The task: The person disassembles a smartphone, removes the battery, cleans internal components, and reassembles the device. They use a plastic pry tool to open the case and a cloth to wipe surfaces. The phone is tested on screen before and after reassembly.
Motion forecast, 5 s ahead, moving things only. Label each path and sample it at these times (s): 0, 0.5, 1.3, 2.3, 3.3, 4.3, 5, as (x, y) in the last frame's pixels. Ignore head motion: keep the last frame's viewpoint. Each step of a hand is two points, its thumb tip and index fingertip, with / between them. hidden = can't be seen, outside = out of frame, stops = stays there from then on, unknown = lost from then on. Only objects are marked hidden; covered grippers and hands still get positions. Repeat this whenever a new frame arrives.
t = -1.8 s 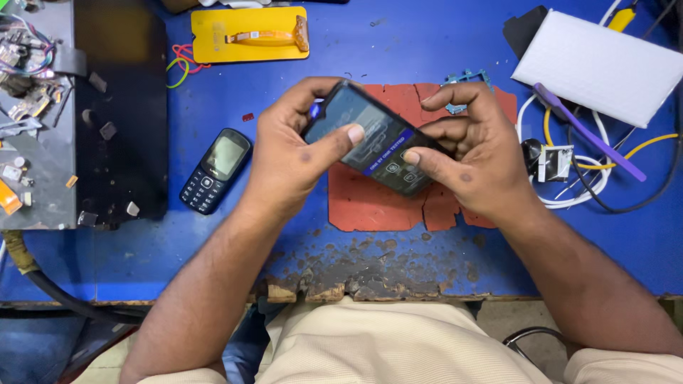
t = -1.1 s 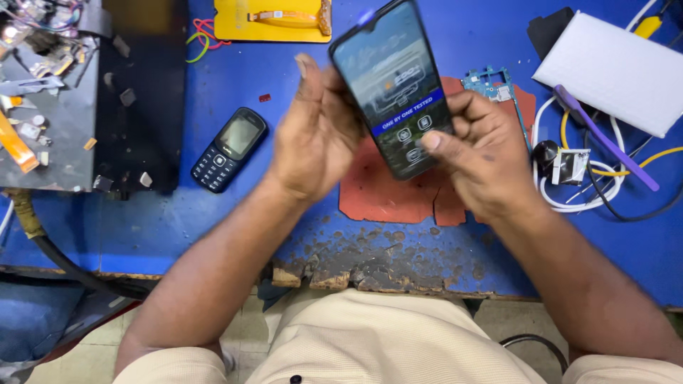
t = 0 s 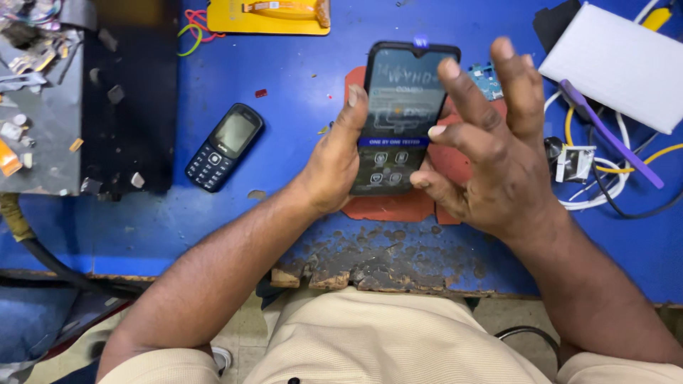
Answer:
black smartphone: (401, 117) (379, 97) (392, 102) (384, 94) (373, 88) (387, 95) (378, 97)
left hand: (351, 86)/(420, 101) (317, 68)/(407, 73) (332, 74)/(416, 90) (323, 70)/(413, 81) (401, 119)/(413, 88) (413, 132)/(429, 109) (405, 129)/(421, 106)
right hand: (405, 175)/(441, 128) (398, 184)/(433, 177) (389, 205)/(396, 192) (499, 112)/(513, 110) (429, 147)/(413, 138) (438, 135)/(421, 141) (421, 151)/(413, 152)

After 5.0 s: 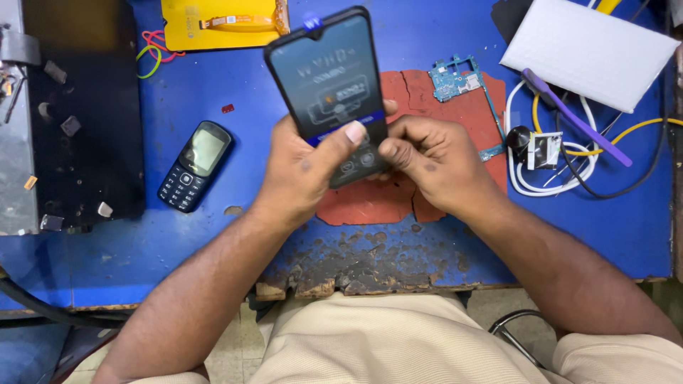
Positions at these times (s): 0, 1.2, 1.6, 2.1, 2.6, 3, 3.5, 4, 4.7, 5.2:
black smartphone: (332, 98) (394, 110) (388, 111) (351, 97) (329, 102) (322, 100) (328, 106) stops
left hand: (360, 129)/(375, 103) (312, 149)/(313, 135) (315, 128)/(307, 115) (328, 89)/(320, 53) (257, 72)/(364, 63) (241, 67)/(360, 64) (248, 78)/(361, 63) (258, 76)/(359, 81) (266, 77)/(358, 88) (270, 77)/(355, 75)
right hand: (384, 148)/(377, 150) (430, 124)/(422, 112) (414, 128)/(431, 108) (400, 129)/(400, 104) (387, 132)/(369, 135) (432, 110)/(437, 102) (424, 114)/(432, 109) (420, 120)/(424, 115) (385, 170)/(391, 164) (386, 169)/(396, 168)

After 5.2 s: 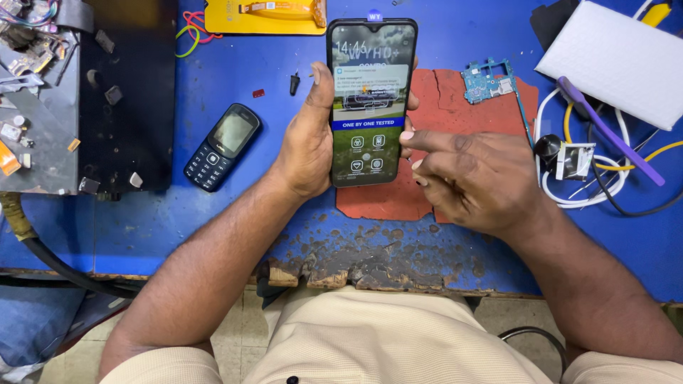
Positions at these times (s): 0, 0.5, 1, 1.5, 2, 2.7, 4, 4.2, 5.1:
black smartphone: (369, 102) (385, 116) (385, 118) (368, 104) (367, 103) (369, 104) stops
left hand: (315, 65)/(395, 71) (331, 81)/(403, 88) (332, 84)/(404, 95) (312, 70)/(393, 81) (310, 67)/(398, 84) (313, 69)/(398, 83) (316, 71)/(397, 89) (315, 73)/(399, 89) (319, 75)/(402, 94)
right hand: (417, 166)/(430, 164) (393, 198)/(402, 193) (455, 130)/(462, 128) (429, 158)/(440, 154) (419, 174)/(436, 167) (413, 180)/(443, 168) (427, 143)/(428, 135) (419, 147)/(426, 139) (427, 145)/(450, 144)

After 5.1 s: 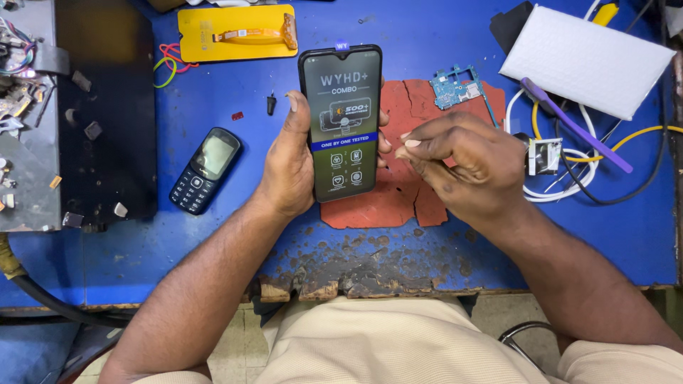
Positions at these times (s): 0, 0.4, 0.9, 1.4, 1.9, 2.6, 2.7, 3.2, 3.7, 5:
black smartphone: (343, 122) (338, 118) (331, 115) (330, 115) (330, 115) (333, 109) (333, 107) (349, 112) (344, 108) (334, 104)
left hand: (288, 96)/(372, 106) (278, 91)/(364, 91) (265, 89)/(361, 88) (268, 88)/(359, 85) (267, 88)/(361, 88) (269, 90)/(359, 78) (268, 89)/(356, 81) (287, 95)/(367, 83) (280, 95)/(361, 81) (268, 88)/(348, 71)
right hand: (400, 154)/(421, 151) (392, 194)/(401, 192) (370, 220)/(374, 215) (379, 217)/(383, 212) (385, 198)/(390, 196) (382, 177)/(409, 178) (382, 181)/(415, 186) (353, 205)/(376, 189) (378, 176)/(402, 174) (391, 180)/(408, 185)

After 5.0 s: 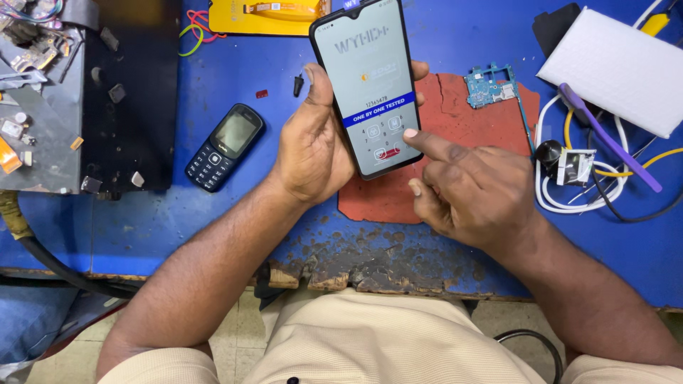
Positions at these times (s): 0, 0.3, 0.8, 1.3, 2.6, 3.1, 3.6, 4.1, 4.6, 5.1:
black smartphone: (370, 87) (372, 87) (365, 85) (359, 81) (376, 87) (423, 90) (409, 173) (390, 169) (395, 180) (395, 180)
phone display panel with silver back: hidden hidden hidden hidden hidden (471, 117) (573, 174) (516, 185) (535, 197) (520, 186)
crumpled glue tube with black nozzle: (569, 164) (569, 164) (569, 164) (569, 164) (569, 164) (569, 164) (569, 164) (569, 164) (585, 161) (598, 94)
left hand: (305, 63)/(388, 54) (308, 63)/(390, 55) (300, 56)/(383, 49) (294, 57)/(379, 48) (366, 90)/(389, 42) (438, 175)/(402, 42) (416, 212)/(395, 120) (356, 179)/(349, 132) (559, 147)/(575, 139) (540, 104)/(570, 72)
right hand: (419, 172)/(438, 178) (404, 185)/(422, 185) (429, 179)/(446, 190) (425, 180)/(448, 195) (420, 176)/(434, 106) (411, 179)/(432, 109) (522, 206)/(571, 140) (545, 207)/(583, 161) (550, 219)/(601, 179) (545, 205)/(572, 173)

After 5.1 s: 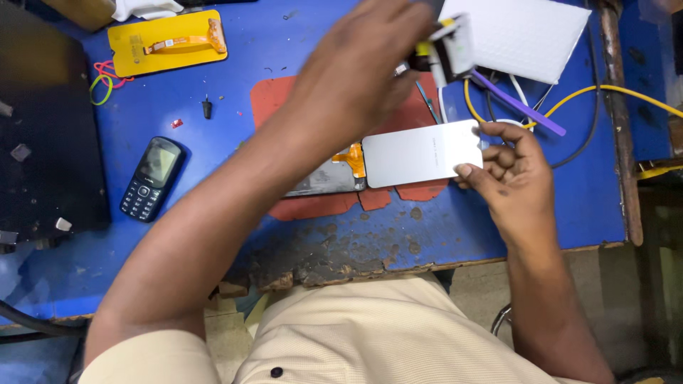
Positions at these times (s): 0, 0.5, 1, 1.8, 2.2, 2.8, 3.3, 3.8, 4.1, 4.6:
phone display panel with silver back: (423, 154) (402, 158) stops
crumpled glue tube with black nozzle: (443, 50) (292, 156) (305, 213) (280, 210) (280, 212) (271, 210) (293, 167) (267, 166) (254, 171) (255, 172)
left hand: (410, 69)/(422, 31) (299, 184)/(284, 149) (329, 251)/(302, 214) (297, 223)/(289, 194) (292, 229)/(285, 189) (280, 211)/(280, 172) (257, 220)/(246, 195) (282, 238)/(284, 203) (286, 239)/(289, 202) (288, 239)/(291, 202)
right hand: (462, 166)/(483, 128) (471, 151)/(483, 136) (351, 197)/(323, 166) (324, 209)/(321, 201) (330, 211)/(318, 198) (308, 235)/(304, 186) (310, 184)/(321, 142) (292, 171)/(283, 149) (282, 166)/(278, 158) (282, 164)/(284, 163)

